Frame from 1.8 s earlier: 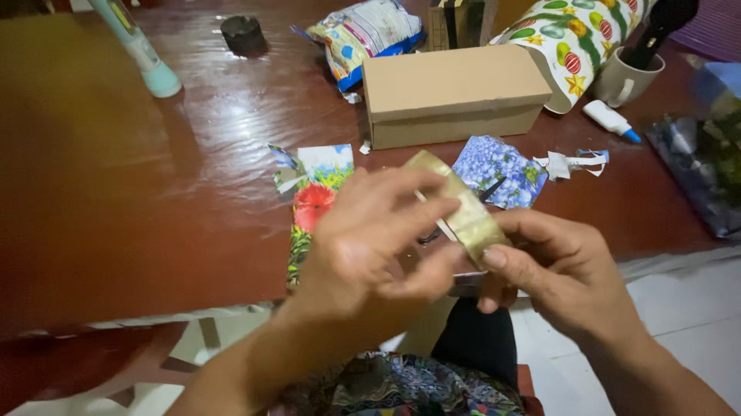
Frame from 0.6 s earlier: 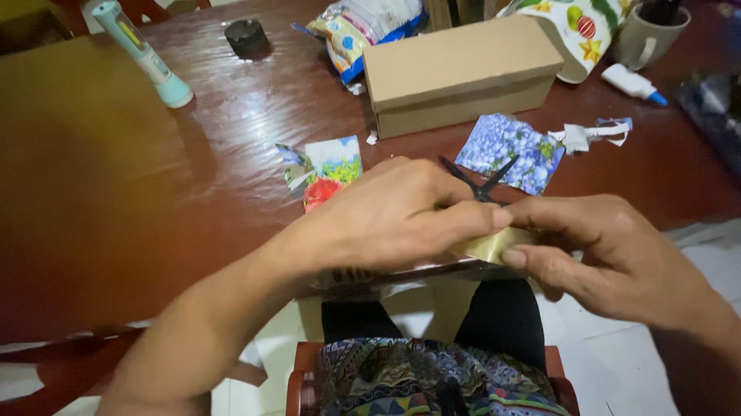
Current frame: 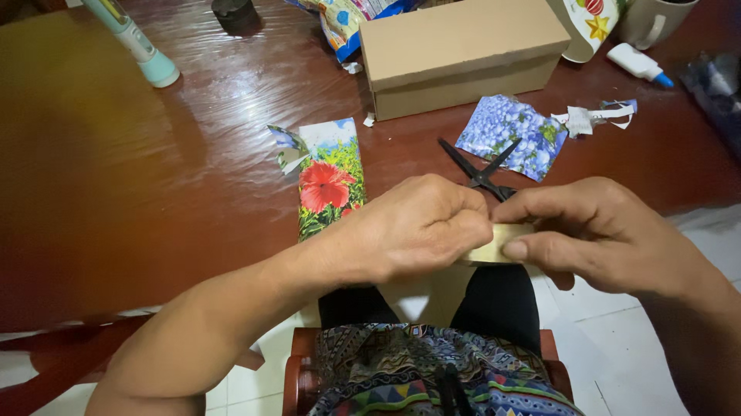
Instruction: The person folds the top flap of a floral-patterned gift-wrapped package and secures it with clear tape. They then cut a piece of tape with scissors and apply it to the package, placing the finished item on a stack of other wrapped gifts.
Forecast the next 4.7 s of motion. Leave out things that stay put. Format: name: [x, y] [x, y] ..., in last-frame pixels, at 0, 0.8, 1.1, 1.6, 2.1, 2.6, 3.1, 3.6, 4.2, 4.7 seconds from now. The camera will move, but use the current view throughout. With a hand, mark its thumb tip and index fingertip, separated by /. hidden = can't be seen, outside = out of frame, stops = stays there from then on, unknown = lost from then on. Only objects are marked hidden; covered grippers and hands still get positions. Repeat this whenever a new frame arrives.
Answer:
roll of clear tape: [496, 245] [500, 233] [497, 242] [498, 241] [502, 238] [502, 236] [502, 233] [506, 228] [504, 225] [475, 225]
left hand: [484, 222]/[468, 246] [473, 216]/[479, 238] [479, 219]/[484, 247] [482, 219]/[445, 243] [488, 220]/[453, 243] [483, 221]/[473, 250] [481, 220]/[472, 246] [481, 219]/[477, 242] [484, 212]/[473, 236] [472, 255]/[479, 227]
right hand: [519, 245]/[500, 235] [526, 235]/[509, 223] [537, 241]/[511, 227] [535, 241]/[507, 226] [536, 235]/[507, 219] [537, 228]/[512, 217] [541, 223]/[514, 213] [540, 223]/[516, 212] [530, 220]/[510, 212] [509, 219]/[498, 211]

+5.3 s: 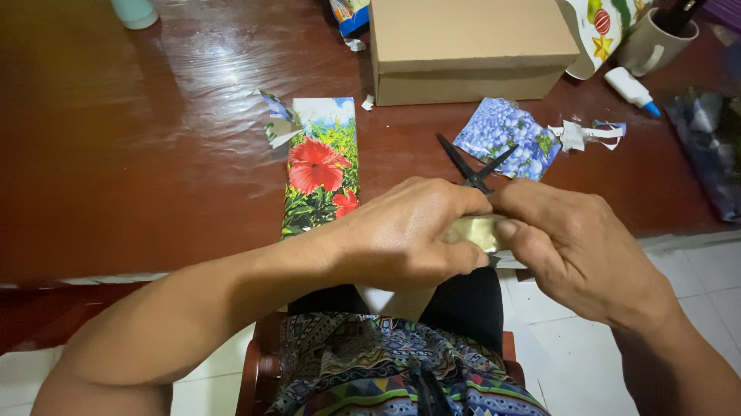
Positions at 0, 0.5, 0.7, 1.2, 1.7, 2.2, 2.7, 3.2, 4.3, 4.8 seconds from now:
roll of clear tape: [475, 232] [474, 228] [494, 226] [486, 217] [502, 221] [501, 226] stops
left hand: [478, 263]/[481, 233] [488, 251]/[480, 234] [492, 219]/[473, 227] [491, 219]/[474, 224] [488, 212]/[487, 217] [493, 204]/[473, 222] [489, 209]/[468, 230] [493, 207]/[462, 235] [496, 224]/[478, 243] [495, 220]/[478, 242]
right hand: [510, 224]/[505, 223] [518, 221]/[505, 219] [523, 224]/[505, 222] [507, 220]/[511, 216] [525, 216]/[524, 225] [533, 215]/[520, 227] [526, 217]/[516, 225] [533, 217]/[523, 232] [528, 220]/[518, 234] [526, 220]/[514, 235]

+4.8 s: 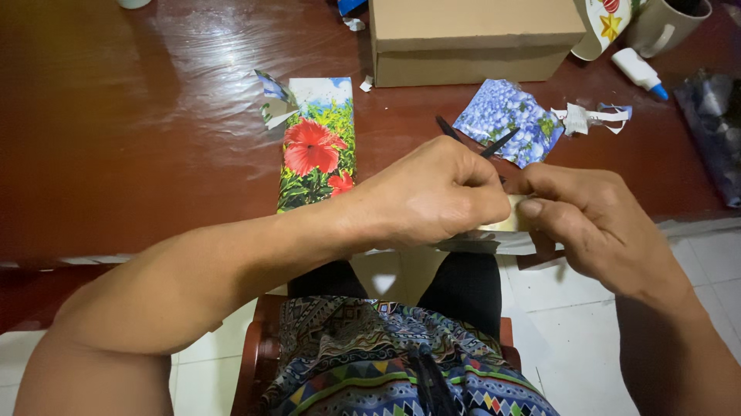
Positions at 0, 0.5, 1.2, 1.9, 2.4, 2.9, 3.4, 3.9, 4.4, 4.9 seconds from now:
roll of clear tape: [509, 215] [494, 211] [510, 214] [497, 211] [491, 216] [485, 221] [475, 226] [477, 230] [502, 163] [497, 141]
left hand: [501, 204]/[482, 227] [505, 199]/[480, 199] [490, 209]/[481, 224] [511, 225]/[500, 230] [492, 223]/[503, 231] [508, 212]/[497, 232] [481, 222]/[501, 229] [502, 227]/[487, 245] [461, 200]/[528, 142] [501, 201]/[528, 113]
right hand: [533, 204]/[520, 220] [541, 200]/[531, 219] [536, 202]/[527, 221] [538, 201]/[526, 221] [539, 202]/[519, 216] [533, 201]/[517, 223] [537, 204]/[515, 221] [532, 212]/[515, 226] [569, 150]/[581, 79] [531, 139]/[544, 117]

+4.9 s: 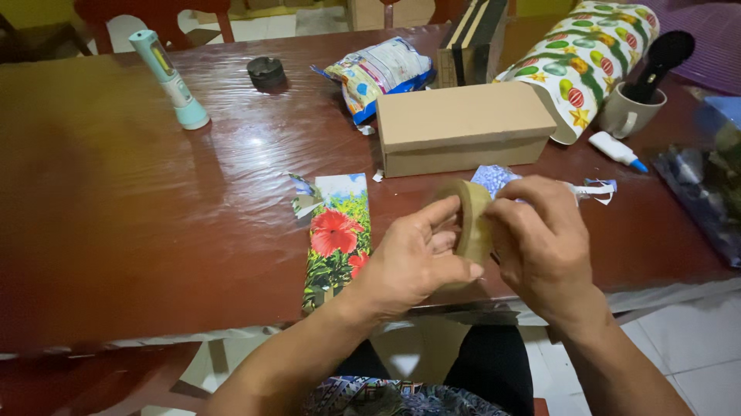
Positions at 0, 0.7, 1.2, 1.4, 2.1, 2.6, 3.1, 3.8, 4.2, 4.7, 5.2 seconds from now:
roll of clear tape: [465, 225] [444, 252] [449, 281] [448, 274] [435, 275] [426, 274] [414, 276] [423, 267] [421, 266] [428, 265] [417, 267]
black scissors: [445, 243] [445, 243] [445, 243] [445, 243] [445, 243] [445, 243] [491, 234] [479, 232] [478, 241] [491, 232] [506, 257]
left hand: [475, 271]/[485, 203] [454, 233]/[464, 207] [470, 266]/[471, 223] [465, 253]/[454, 215] [451, 251]/[460, 250] [439, 246]/[444, 244] [426, 221]/[428, 234] [416, 201]/[418, 193] [415, 200]/[418, 193] [418, 197]/[423, 192] [426, 196]/[432, 197]
right hand: [492, 222]/[493, 207] [466, 220]/[476, 209] [475, 209]/[482, 201] [467, 216]/[476, 208] [471, 194]/[467, 202] [528, 245]/[531, 238] [462, 264]/[487, 237] [463, 276]/[465, 259] [496, 282]/[513, 253] [496, 278]/[500, 247] [545, 300]/[543, 263]

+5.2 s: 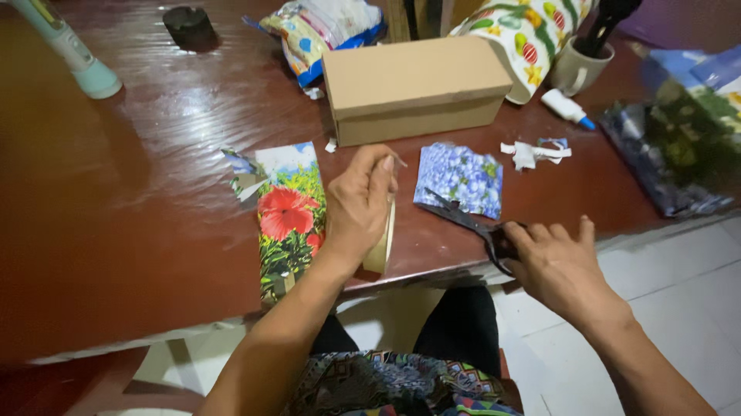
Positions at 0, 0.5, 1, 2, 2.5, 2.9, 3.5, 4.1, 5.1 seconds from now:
black scissors: [479, 229] [509, 226] [545, 219] [531, 211] [482, 188] [439, 158] [514, 213] [518, 213] [496, 214]
blue floral calendar paper piece: [460, 180] [460, 180] [446, 173] [538, 151] stops
left hand: [388, 159]/[395, 160] [395, 164]/[395, 151] [395, 187]/[400, 153] [398, 194]/[400, 149] [391, 193]/[397, 145] [388, 193]/[393, 148] [387, 191]/[396, 146] [397, 202]/[410, 160] [399, 201]/[416, 161]
right hand: [509, 263]/[508, 225] [532, 258]/[528, 222] [561, 254]/[535, 211] [532, 239]/[507, 206] [486, 208]/[464, 192] [426, 171]/[431, 145] [515, 241]/[501, 198] [531, 248]/[512, 211] [512, 245]/[500, 207]

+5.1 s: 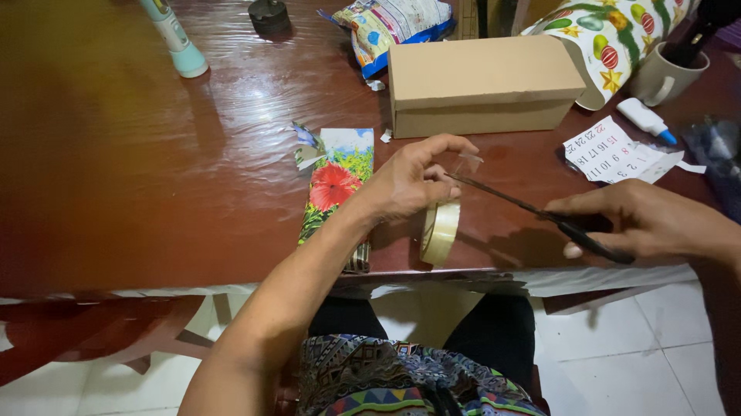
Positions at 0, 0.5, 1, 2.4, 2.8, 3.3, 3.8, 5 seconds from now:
roll of clear tape: [440, 230] [439, 232] [440, 233] [449, 250] [438, 255] [253, 239] [272, 227] [285, 213]
black scissors: [551, 217] [545, 215] [537, 215] [510, 208] stops
small piece of clear tape: hidden hidden [464, 170] [454, 164] [451, 165] [423, 147] [375, 142] [375, 127]
left hand: [451, 192]/[472, 154] [454, 198]/[474, 158] [454, 199]/[473, 156] [452, 209]/[447, 147] [447, 206]/[425, 126] [247, 185]/[234, 112] [287, 179]/[307, 141] [309, 173]/[326, 117]
right hand: [565, 250]/[556, 212] [564, 248]/[550, 210] [557, 247]/[541, 207] [482, 156]/[470, 156] [463, 167]/[457, 163] [431, 146]/[425, 151] [379, 128]/[381, 140] [385, 129]/[383, 134]

